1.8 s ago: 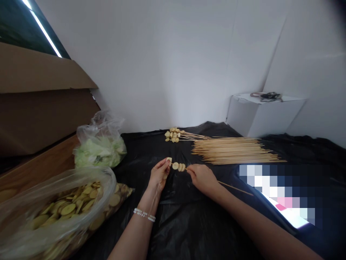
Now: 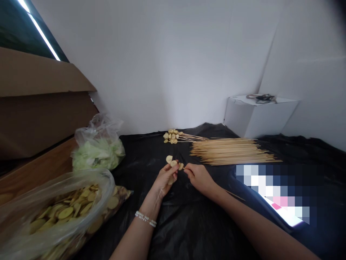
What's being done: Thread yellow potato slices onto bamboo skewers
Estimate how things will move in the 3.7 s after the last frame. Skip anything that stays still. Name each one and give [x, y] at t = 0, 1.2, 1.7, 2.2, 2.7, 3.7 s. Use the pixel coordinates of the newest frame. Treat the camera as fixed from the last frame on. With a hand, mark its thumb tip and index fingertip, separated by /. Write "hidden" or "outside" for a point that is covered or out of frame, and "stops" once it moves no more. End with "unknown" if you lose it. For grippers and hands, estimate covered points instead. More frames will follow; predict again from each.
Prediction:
bamboo skewer with several potato slices: [197, 175] [211, 145] [198, 138] [193, 138] hidden hidden
small yellow potato slice: [169, 159] [182, 131] hidden hidden hidden hidden
clear plastic bag of potato slices: [65, 215] [65, 215] [65, 215] [65, 215] [65, 215] [54, 227]
left hand: [179, 165]/[178, 162] [175, 164]/[175, 162] [175, 165]/[176, 163] [176, 165]/[177, 163] [166, 158]/[168, 157] unknown
right hand: [186, 170]/[185, 173] [210, 147]/[207, 148] [192, 136]/[189, 136] [188, 136]/[186, 137] [168, 181]/[165, 173] [94, 195]/[105, 189]

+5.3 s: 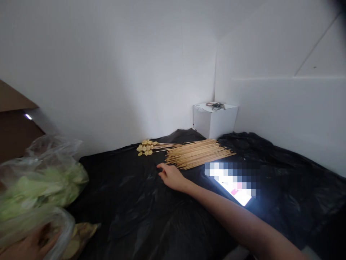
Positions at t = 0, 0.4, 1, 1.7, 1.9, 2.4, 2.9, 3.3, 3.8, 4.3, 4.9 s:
handful of potato slices: hidden hidden [134, 179] [156, 182] [157, 182] [159, 186] [159, 184] [159, 186] [155, 184] [155, 183] [152, 184]
oval yellow potato slice: hidden hidden hidden hidden hidden hidden [161, 168] [160, 171] [155, 170] [154, 170] [149, 170]
right hand: [160, 175]/[157, 168] [164, 178]/[160, 173] [165, 177]/[161, 173] [158, 182]/[155, 177] [161, 179]/[156, 177] [159, 181]/[156, 180] [166, 171]/[163, 168] [168, 169]/[161, 165] [191, 162]/[189, 162] [181, 161]/[176, 159] [168, 174]/[163, 170]

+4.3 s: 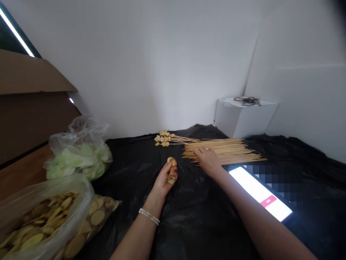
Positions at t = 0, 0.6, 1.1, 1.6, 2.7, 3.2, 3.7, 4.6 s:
left hand: [172, 161]/[171, 160] [167, 160]/[167, 160] [166, 158]/[168, 157] [167, 160]/[166, 161] [167, 159]/[165, 160] [168, 159]/[168, 155] [166, 159]/[164, 161] [166, 161]/[165, 159]
right hand: [200, 156]/[195, 154] [186, 168]/[181, 163] [185, 167]/[181, 163] [185, 168]/[181, 165] [184, 167]/[181, 165] [185, 166]/[181, 164] [185, 167]/[181, 165] [183, 168]/[181, 167]

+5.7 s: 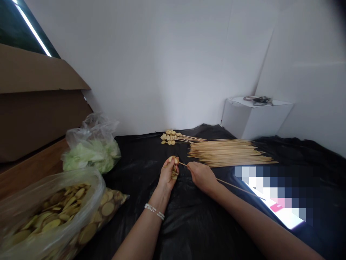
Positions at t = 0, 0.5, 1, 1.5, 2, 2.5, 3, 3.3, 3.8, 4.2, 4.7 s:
bamboo skewer: [217, 180] [219, 181] [212, 171] [212, 173] [215, 175] [215, 177] [215, 180] [214, 181] [214, 176] [211, 180] [214, 176]

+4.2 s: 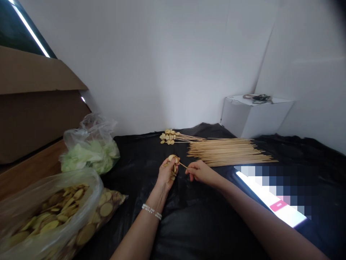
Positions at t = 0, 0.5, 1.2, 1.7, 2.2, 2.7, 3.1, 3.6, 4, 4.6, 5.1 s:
bamboo skewer: [210, 180] [213, 175] [212, 177] [211, 175] [209, 180] [207, 169] [206, 180] [206, 176] [205, 178] [202, 180] [199, 179]
left hand: [177, 157]/[175, 157] [173, 156]/[171, 158] [174, 158]/[172, 159] [174, 158]/[173, 159] [177, 158]/[176, 158] [167, 157]/[168, 157] [167, 157]/[170, 156] [170, 156]/[171, 157] stops
right hand: [189, 169]/[187, 175] [190, 169]/[189, 170] [190, 169]/[188, 172] [190, 169]/[188, 171] [187, 168]/[187, 174] [192, 167]/[191, 168] [188, 169]/[187, 175] [189, 170]/[188, 173] [187, 168]/[187, 173] [186, 170]/[186, 177] [187, 170]/[187, 177]

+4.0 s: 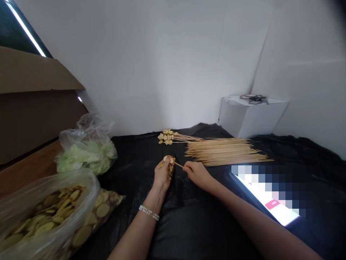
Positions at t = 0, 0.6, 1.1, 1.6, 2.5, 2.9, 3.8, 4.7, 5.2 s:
handful of potato slices: [170, 170] [171, 170] [170, 170] [171, 170] [175, 170] [175, 171] [179, 171] stops
bamboo skewer: [202, 178] [199, 180] [196, 179] [195, 171] [194, 176] [193, 173] [193, 173] [195, 170] [193, 168]
oval yellow potato slice: [169, 159] [169, 160] [168, 159] [168, 159] [172, 158] [171, 159] [175, 158] [180, 154] [178, 156]
left hand: [170, 156]/[170, 157] [172, 157]/[172, 158] [169, 156]/[171, 157] [170, 156]/[170, 158] [174, 157]/[176, 158] [174, 158]/[176, 158] [179, 159]/[182, 160] [176, 162]/[184, 158] [172, 162]/[181, 158]
right hand: [185, 168]/[184, 173] [184, 170]/[183, 177] [184, 170]/[184, 177] [186, 170]/[184, 172] [183, 169]/[182, 176] [185, 168]/[184, 173] [183, 166]/[186, 173] [184, 169]/[182, 169] [186, 168]/[182, 166]

